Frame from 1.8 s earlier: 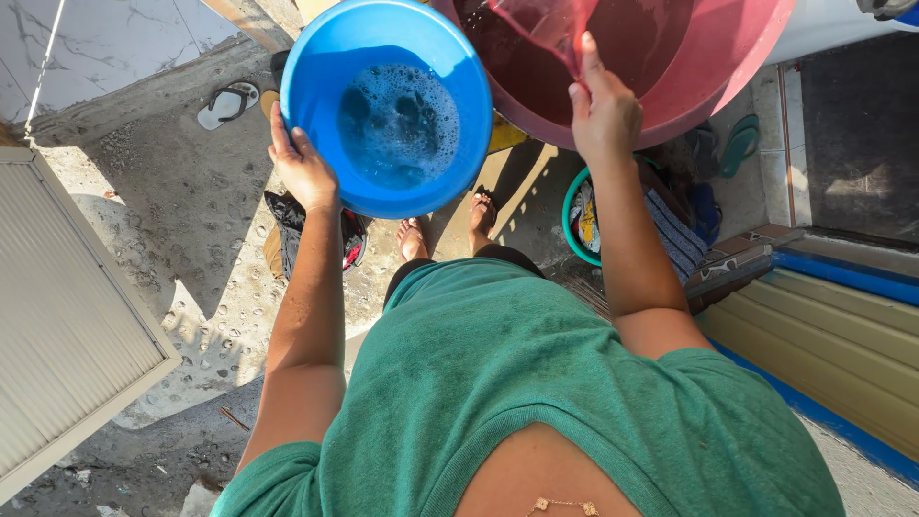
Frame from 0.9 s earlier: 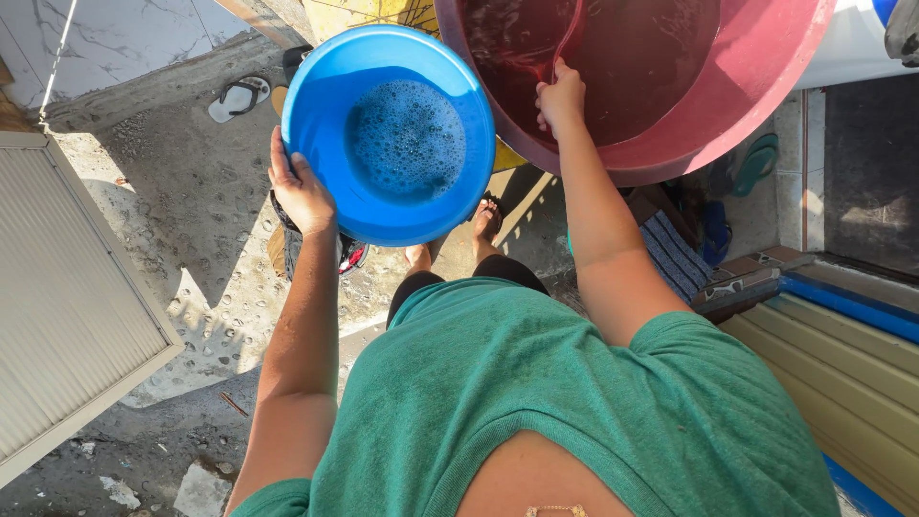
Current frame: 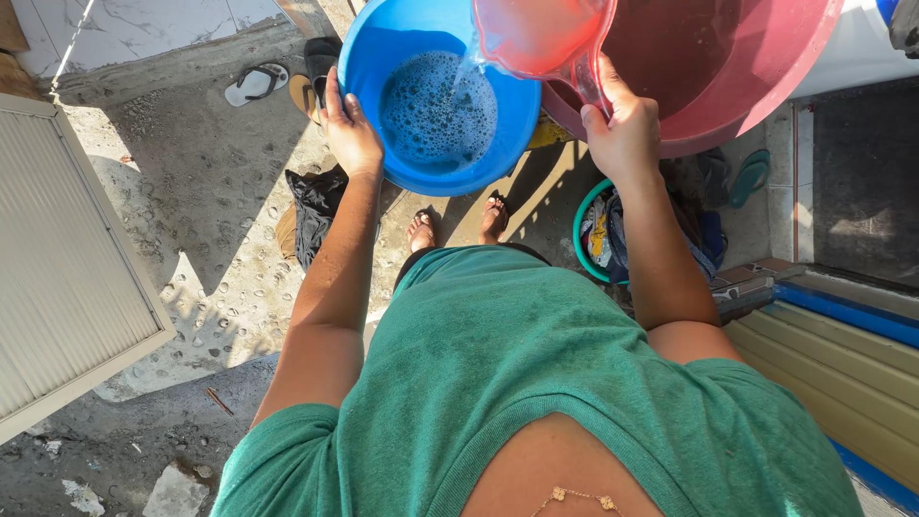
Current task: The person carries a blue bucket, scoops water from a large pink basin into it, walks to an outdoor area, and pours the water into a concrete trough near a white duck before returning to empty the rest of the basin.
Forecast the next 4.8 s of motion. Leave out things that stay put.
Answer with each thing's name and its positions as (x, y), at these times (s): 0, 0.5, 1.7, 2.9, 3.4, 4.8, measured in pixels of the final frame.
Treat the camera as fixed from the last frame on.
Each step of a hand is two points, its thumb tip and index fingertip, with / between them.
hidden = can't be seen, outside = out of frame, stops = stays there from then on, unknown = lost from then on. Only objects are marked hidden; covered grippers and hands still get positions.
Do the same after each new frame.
translucent red water dipper: (543, 29) (505, 29) outside (533, 33) (677, 36) outside
right hand: (590, 109)/(604, 47) (580, 116)/(568, 74) (580, 48)/(573, 41) (580, 122)/(584, 74) (680, 78)/(709, 49) (620, 64)/(624, 14)

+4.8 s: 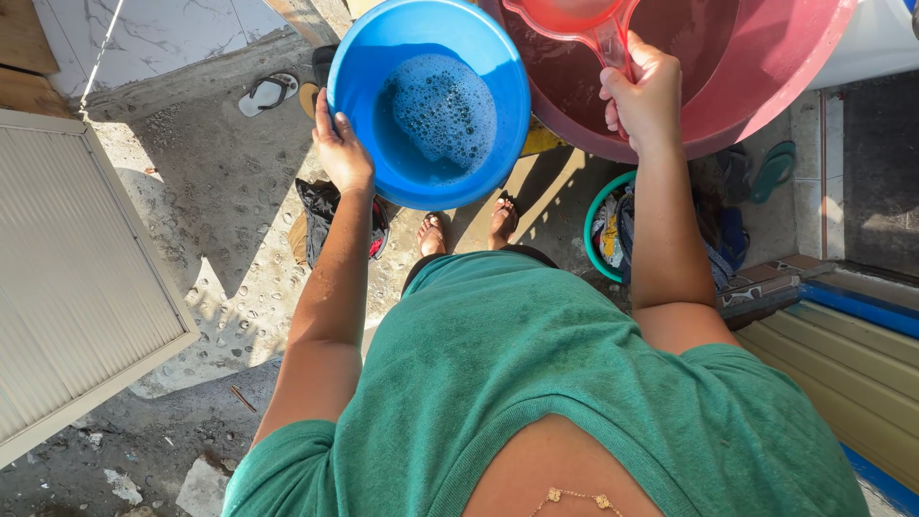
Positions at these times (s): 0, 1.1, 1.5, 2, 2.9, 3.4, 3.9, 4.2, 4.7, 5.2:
translucent red water dipper: (572, 11) (610, 24) (717, 50) (585, 25) (545, 35) (512, 44) (684, 43) (694, 60) (576, 28) (566, 25)
right hand: (607, 75)/(610, 26) (634, 91)/(655, 46) (701, 90)/(708, 89) (588, 72)/(591, 62) (590, 108)/(609, 56) (576, 126)/(574, 89) (689, 80)/(714, 58) (685, 89)/(697, 85) (590, 73)/(583, 71) (607, 85)/(618, 37)

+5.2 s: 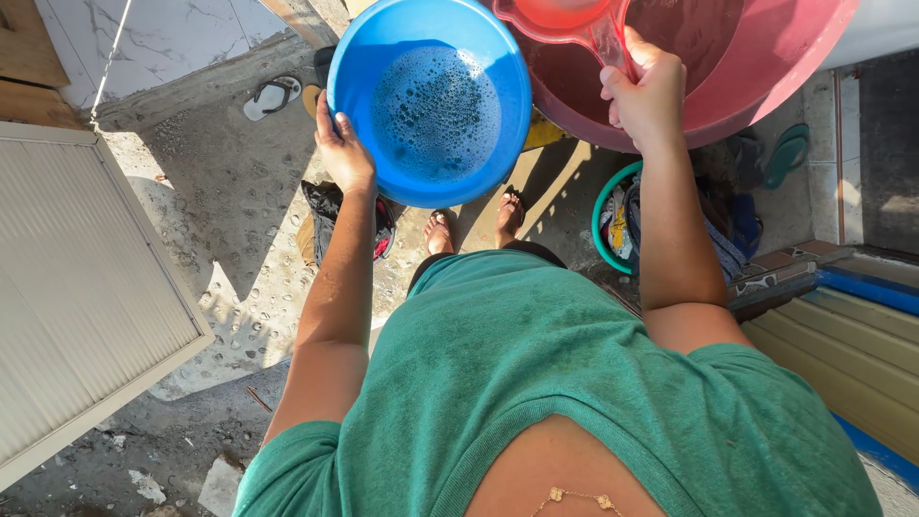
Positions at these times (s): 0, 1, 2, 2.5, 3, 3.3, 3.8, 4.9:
blue plastic bucket: (429, 101) (425, 99) (416, 120) (424, 109) stops
translucent red water dipper: (563, 11) outside outside outside (526, 27) (513, 42) (691, 29) (559, 5)
right hand: (607, 71)/(616, 21) (645, 52)/(666, 25) outside (598, 33)/(590, 13) (577, 114)/(593, 58) (576, 134)/(575, 88) (699, 73)/(729, 37) (590, 56)/(581, 38)

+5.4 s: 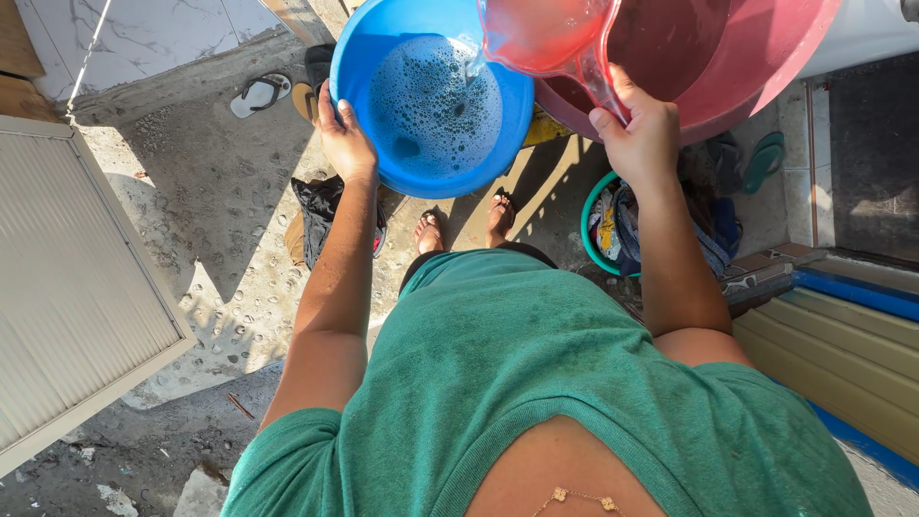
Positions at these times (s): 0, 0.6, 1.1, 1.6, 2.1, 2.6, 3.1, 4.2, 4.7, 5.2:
blue plastic bucket: (432, 93) (427, 93) (417, 99) (415, 105) (424, 97) (430, 90) (433, 91) (422, 98) (426, 96) (433, 93)
translucent red water dipper: (549, 30) (523, 28) (707, 16) outside outside (575, 16) (525, 33) outside outside (561, 19)
right hand: (594, 111)/(611, 60) (591, 117)/(593, 79) (701, 49)/(714, 41) (626, 25)/(644, 1) (582, 38)/(572, 28) (619, 93)/(632, 39) (579, 126)/(582, 81) (629, 45)/(642, 35) (592, 35)/(583, 19) (606, 97)/(623, 46)

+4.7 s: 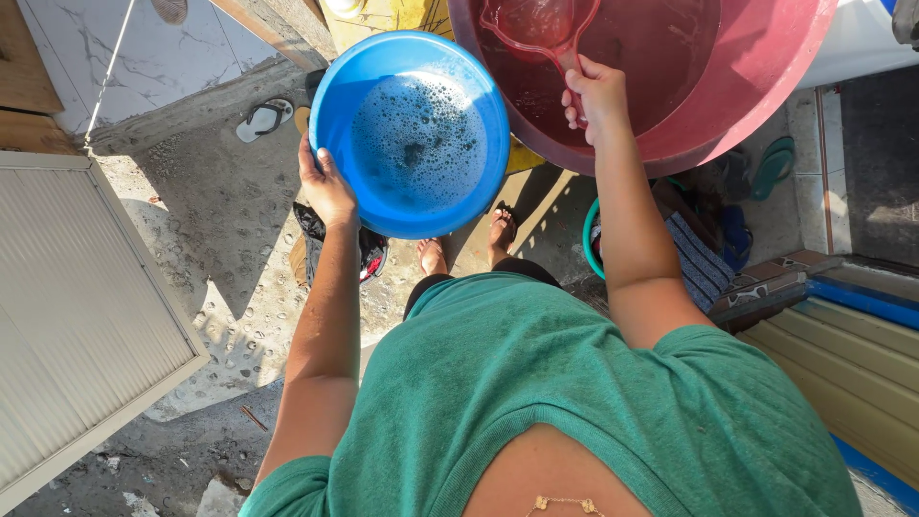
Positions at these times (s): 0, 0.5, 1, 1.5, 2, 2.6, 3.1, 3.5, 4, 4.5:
translucent red water dipper: (540, 19) (531, 66) (486, 84) (665, 69) (611, 59) (543, 46) (491, 87) (482, 96) (595, 80) (599, 68)
left hand: (321, 147)/(309, 132) (325, 142)/(314, 126) (326, 141)/(315, 124) (319, 145)/(307, 128) (316, 148)/(305, 131) (322, 143)/(312, 128) (327, 140)/(315, 123) (331, 137)/(315, 119) (333, 139)/(315, 121) (333, 144)/(330, 156)
right hand: (569, 73)/(560, 56) (577, 141)/(590, 94) (546, 170)/(539, 135) (671, 108)/(697, 76) (614, 102)/(624, 84) (590, 95)/(587, 56) (548, 163)/(557, 119) (545, 174)/(536, 149) (596, 117)/(610, 114) (527, 87)/(536, 80)

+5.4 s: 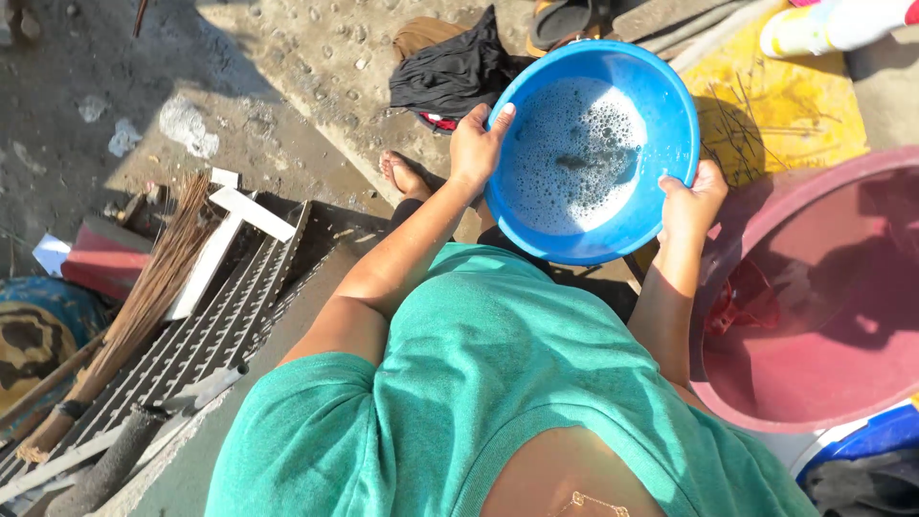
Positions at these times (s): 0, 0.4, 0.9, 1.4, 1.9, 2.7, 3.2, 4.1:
blue plastic bucket: (590, 152) (390, 96) outside outside outside outside outside outside
left hand: (511, 110)/(494, 134) (287, 100)/(298, 133) outside/(46, 92) outside outside outside outside outside
right hand: (661, 176)/(675, 169) (476, 76)/(479, 59) outside outside outside outside outside outside

